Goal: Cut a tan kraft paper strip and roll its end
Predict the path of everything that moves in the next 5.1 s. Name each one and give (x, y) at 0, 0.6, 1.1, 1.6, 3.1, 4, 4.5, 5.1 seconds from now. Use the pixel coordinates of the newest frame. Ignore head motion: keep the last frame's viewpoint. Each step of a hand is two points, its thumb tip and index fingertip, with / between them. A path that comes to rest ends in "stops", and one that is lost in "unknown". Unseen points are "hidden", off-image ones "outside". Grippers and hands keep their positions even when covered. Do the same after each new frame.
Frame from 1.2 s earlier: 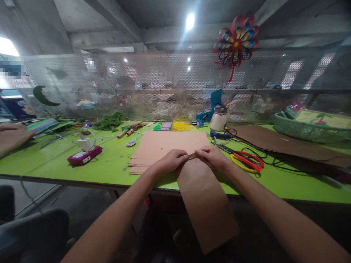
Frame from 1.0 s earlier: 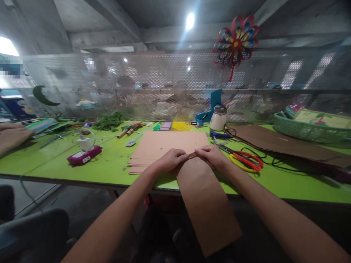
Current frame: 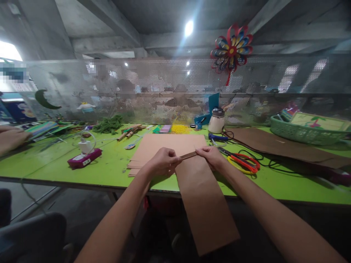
tan kraft paper strip: (205, 201) (194, 196) (194, 196) (194, 193) (187, 189) (186, 196) (188, 194) (191, 200)
left hand: (184, 159)/(176, 163) (178, 154)/(174, 157) (179, 153)/(173, 156) unknown

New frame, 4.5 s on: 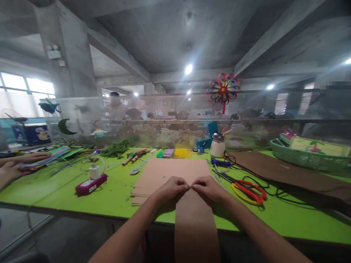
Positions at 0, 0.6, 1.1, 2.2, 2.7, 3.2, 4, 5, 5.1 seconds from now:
tan kraft paper strip: (195, 228) (198, 236) (201, 233) (199, 237) (201, 233) (200, 238) (198, 239) (197, 236) (197, 235)
left hand: (191, 188)/(188, 192) (190, 188)/(189, 193) (189, 185)/(189, 188) (189, 189)/(191, 185) (188, 188)/(191, 184) (189, 182)/(185, 190) (194, 187)/(192, 191) stops
right hand: (194, 187)/(193, 191) (196, 188)/(198, 190) (200, 187)/(197, 183) (201, 187)/(196, 183) (202, 186)/(197, 183) (199, 188)/(193, 184) (197, 187)/(192, 184) (196, 186)/(199, 192) (196, 187)/(198, 192)

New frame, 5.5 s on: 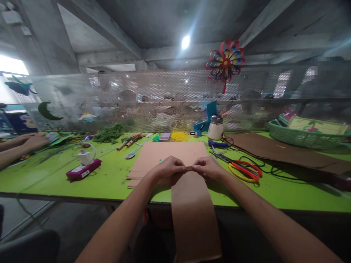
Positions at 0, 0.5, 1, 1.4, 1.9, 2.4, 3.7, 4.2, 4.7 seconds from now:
tan kraft paper strip: (194, 213) (194, 212) (192, 205) (186, 193) (183, 175) (183, 176) (185, 167) stops
left hand: (189, 170)/(182, 176) (190, 169)/(185, 174) (188, 166)/(185, 172) (184, 162)/(183, 164) (180, 150)/(178, 155) (180, 153)/(176, 160) (182, 162)/(183, 167) (175, 147)/(175, 151) (181, 159)/(180, 167)
right hand: (192, 167)/(194, 171) (193, 165)/(198, 172) (192, 163)/(195, 168) (190, 159)/(195, 166) (185, 147)/(188, 154) (186, 153)/(190, 159) unknown

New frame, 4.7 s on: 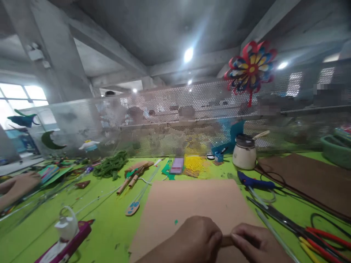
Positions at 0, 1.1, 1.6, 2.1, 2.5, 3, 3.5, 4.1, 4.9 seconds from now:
tan kraft paper strip: (228, 255) outside outside outside outside outside outside outside outside
left hand: (220, 238)/(218, 253) (216, 247)/(218, 247) (223, 254)/(223, 260) (232, 253)/outside (229, 247)/(229, 256) (226, 238)/(225, 245) (222, 234)/(217, 250) (225, 237)/(223, 243) (224, 238)/(221, 247)

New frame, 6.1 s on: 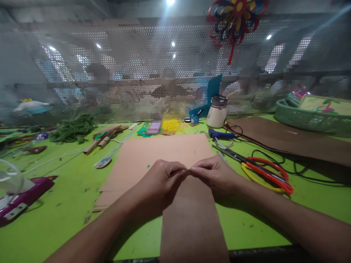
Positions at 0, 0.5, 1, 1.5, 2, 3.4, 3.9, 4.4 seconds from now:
tan kraft paper strip: (192, 221) (198, 225) (200, 227) (202, 225) (201, 223) (198, 214) (201, 222) (204, 219)
left hand: (189, 171)/(186, 184) (188, 174)/(188, 183) (182, 176)/(182, 183) (186, 174)/(181, 180) (183, 171)/(179, 178) (181, 170)/(178, 174) (181, 169)/(176, 174) (180, 166)/(180, 171)
right hand: (192, 171)/(193, 180) (193, 175)/(193, 185) (194, 174)/(204, 184) (195, 170)/(199, 176) (198, 165)/(205, 171) (199, 161)/(202, 170) (201, 162)/(209, 169) (199, 161)/(203, 168)

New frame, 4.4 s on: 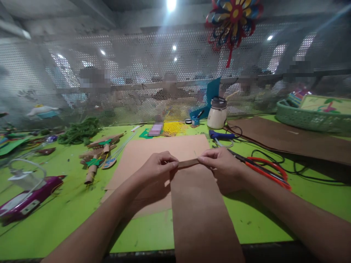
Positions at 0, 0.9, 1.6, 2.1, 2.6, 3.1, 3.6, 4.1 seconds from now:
tan kraft paper strip: (202, 215) (194, 224) (194, 224) (207, 215) (192, 220) (199, 221) (195, 218) (197, 218)
left hand: (180, 165)/(180, 170) (179, 171)/(178, 176) (177, 173)/(179, 174) (187, 177)/(193, 173) (180, 155)/(188, 161) (187, 168)/(187, 172) (183, 169)/(185, 174) (183, 169)/(187, 171)
right hand: (198, 160)/(201, 166) (194, 169)/(198, 178) (197, 169)/(191, 171) (201, 176)/(187, 169) (196, 173)/(198, 179) (196, 173)/(194, 170) (195, 168)/(192, 168) (194, 170)/(191, 172)

